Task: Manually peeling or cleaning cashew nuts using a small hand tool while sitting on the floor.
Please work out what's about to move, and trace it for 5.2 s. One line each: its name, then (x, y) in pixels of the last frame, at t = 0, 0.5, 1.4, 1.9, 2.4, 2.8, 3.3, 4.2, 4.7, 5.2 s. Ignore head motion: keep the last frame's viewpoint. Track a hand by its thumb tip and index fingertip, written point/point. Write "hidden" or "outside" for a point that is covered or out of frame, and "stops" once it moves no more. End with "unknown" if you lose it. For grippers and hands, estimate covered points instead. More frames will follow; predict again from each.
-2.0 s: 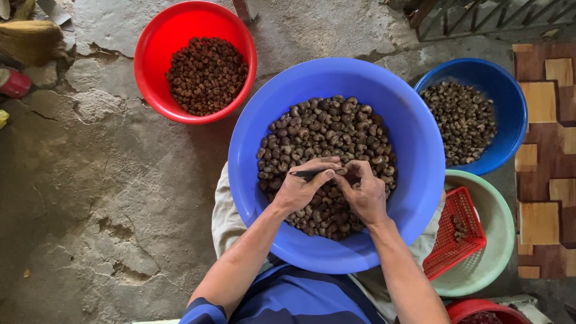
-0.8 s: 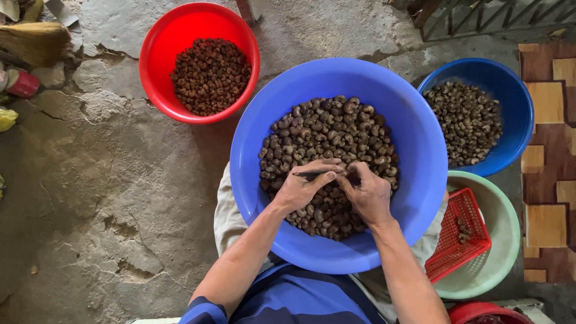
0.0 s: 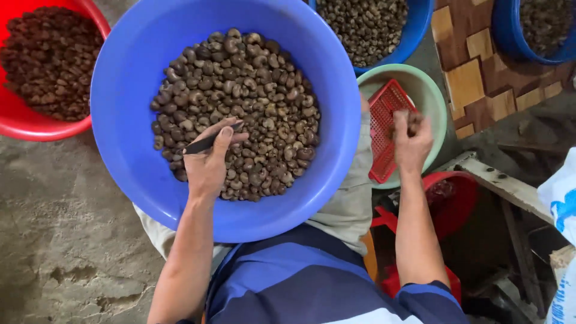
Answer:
left hand: (227, 130)/(234, 121) (223, 126)/(227, 114) (219, 122)/(224, 111) (224, 126)/(234, 116) stops
right hand: (397, 116)/(404, 122) (372, 101)/(375, 89) (242, 125)/(245, 121) (244, 124)/(237, 108) (242, 129)/(240, 112) (237, 129)/(236, 111) (235, 131)/(231, 110) (234, 130)/(237, 112) stops

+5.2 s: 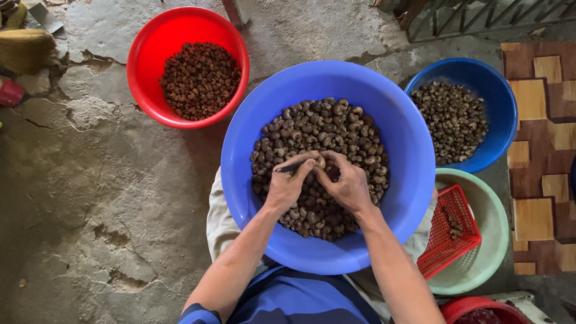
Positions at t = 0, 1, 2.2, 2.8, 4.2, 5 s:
small black peeling knife: (294, 167) (297, 159) (283, 161) (290, 159) (302, 172) (301, 171)
left hand: (312, 160)/(319, 155) (316, 156)/(317, 149) (299, 157)/(302, 153) (305, 154)/(309, 148) (321, 168)/(328, 163) (319, 167)/(327, 162)
right hand: (317, 165)/(326, 153) (333, 170)/(328, 155) (457, 215)/(457, 216) (321, 202)/(328, 195) (333, 172)/(333, 156) (327, 173)/(333, 158)

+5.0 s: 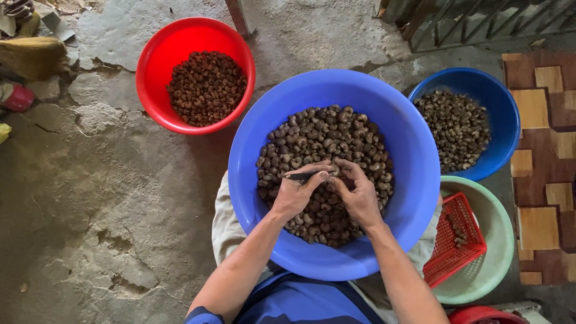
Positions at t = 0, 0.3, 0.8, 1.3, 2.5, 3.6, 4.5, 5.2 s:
small black peeling knife: (306, 176) (306, 175) (301, 172) (306, 178) (307, 178) (304, 174) (293, 169) (291, 161)
brown cashew nut: (334, 171) (333, 173) (330, 172) (332, 173) (333, 175) (330, 173) (428, 180) hidden
left hand: (324, 171)/(331, 167) (324, 171)/(330, 166) (320, 169)/(327, 165) (324, 172)/(331, 167) (325, 174)/(331, 169) (322, 171)/(329, 169) (310, 165)/(314, 164) (308, 157)/(309, 150)
right hand: (332, 177)/(337, 162) (332, 180)/(339, 163) (330, 181)/(339, 163) (337, 178)/(333, 165) (334, 178)/(332, 164) (332, 177)/(333, 162) (415, 183)/(431, 171) (415, 192)/(412, 191)

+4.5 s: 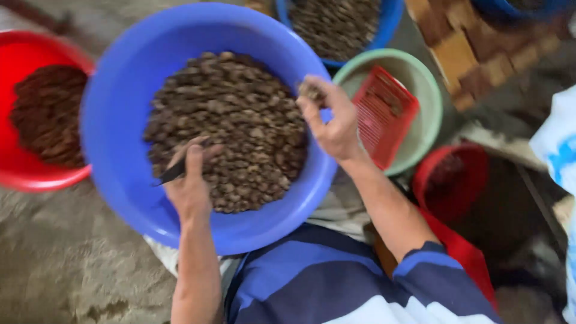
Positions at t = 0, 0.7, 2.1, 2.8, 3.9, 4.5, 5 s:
small black peeling knife: (182, 165) (171, 160) stops
left hand: (195, 149)/(202, 144) (185, 144)/(186, 134) (197, 144)/(195, 138) (188, 145)/(188, 138) (187, 144)/(186, 135) (190, 147)/(189, 137) (188, 149)/(187, 140)
right hand: (301, 102)/(307, 81) (303, 114)/(301, 113) (216, 133)/(209, 121) (213, 147)/(209, 124) (215, 148)/(214, 128) (216, 144)/(213, 128) (217, 139)/(210, 142)

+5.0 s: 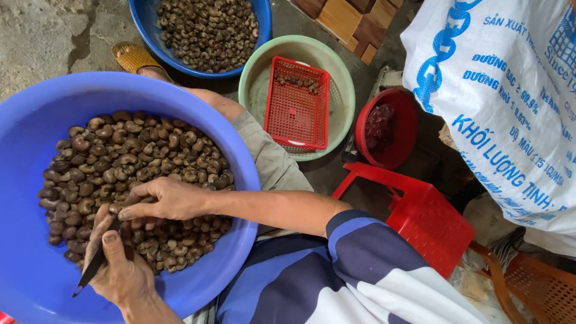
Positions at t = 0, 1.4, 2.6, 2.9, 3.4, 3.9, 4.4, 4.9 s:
small black peeling knife: (99, 255) (95, 269) (97, 269) (115, 258) (113, 258) (117, 257) (115, 258) (120, 256)
brown cashew nut: hidden hidden hidden (140, 211) (131, 220) (128, 219) (130, 218) (133, 222)
left hand: (109, 237)/(106, 228) (100, 249)/(102, 236) (85, 253)/(92, 232) (110, 241)/(113, 221) (110, 241)/(119, 221) (116, 238)/(123, 220) stops
right hand: (128, 217)/(128, 220) (216, 142)/(205, 122) (162, 235)/(161, 231) (150, 211)/(149, 201) (139, 219)/(134, 207) (136, 221)/(126, 207) (139, 216)/(128, 204) (139, 226)/(126, 211)

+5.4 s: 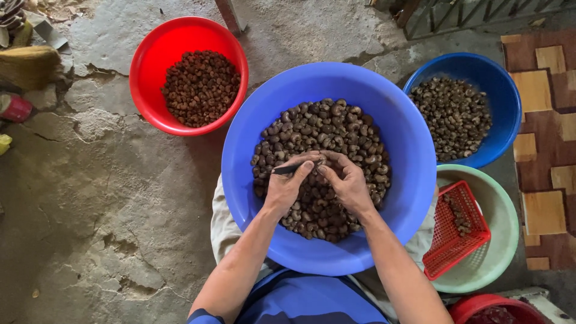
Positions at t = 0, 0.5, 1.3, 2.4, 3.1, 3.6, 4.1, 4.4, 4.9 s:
small black peeling knife: (292, 168) (292, 168) (293, 168) (292, 169) (291, 169) (283, 164) (288, 158) stops
brown cashew nut: (320, 162) (319, 162) (322, 161) (322, 161) (322, 161) (448, 173) hidden hidden hidden
left hand: (308, 161)/(317, 156) (309, 161)/(316, 156) (309, 163)/(318, 159) (309, 162)/(317, 158) (309, 163)/(318, 158) (299, 159)/(305, 156) (304, 154)/(308, 149) (299, 149)/(305, 143) (300, 151)/(307, 145)
right hand: (321, 168)/(321, 156) (322, 165)/(321, 155) (324, 167)/(320, 156) (324, 164)/(319, 155) (324, 167)/(324, 157) (443, 177)/(449, 170) (462, 212)/(468, 209) (379, 168)/(378, 158) (315, 183)/(309, 169)

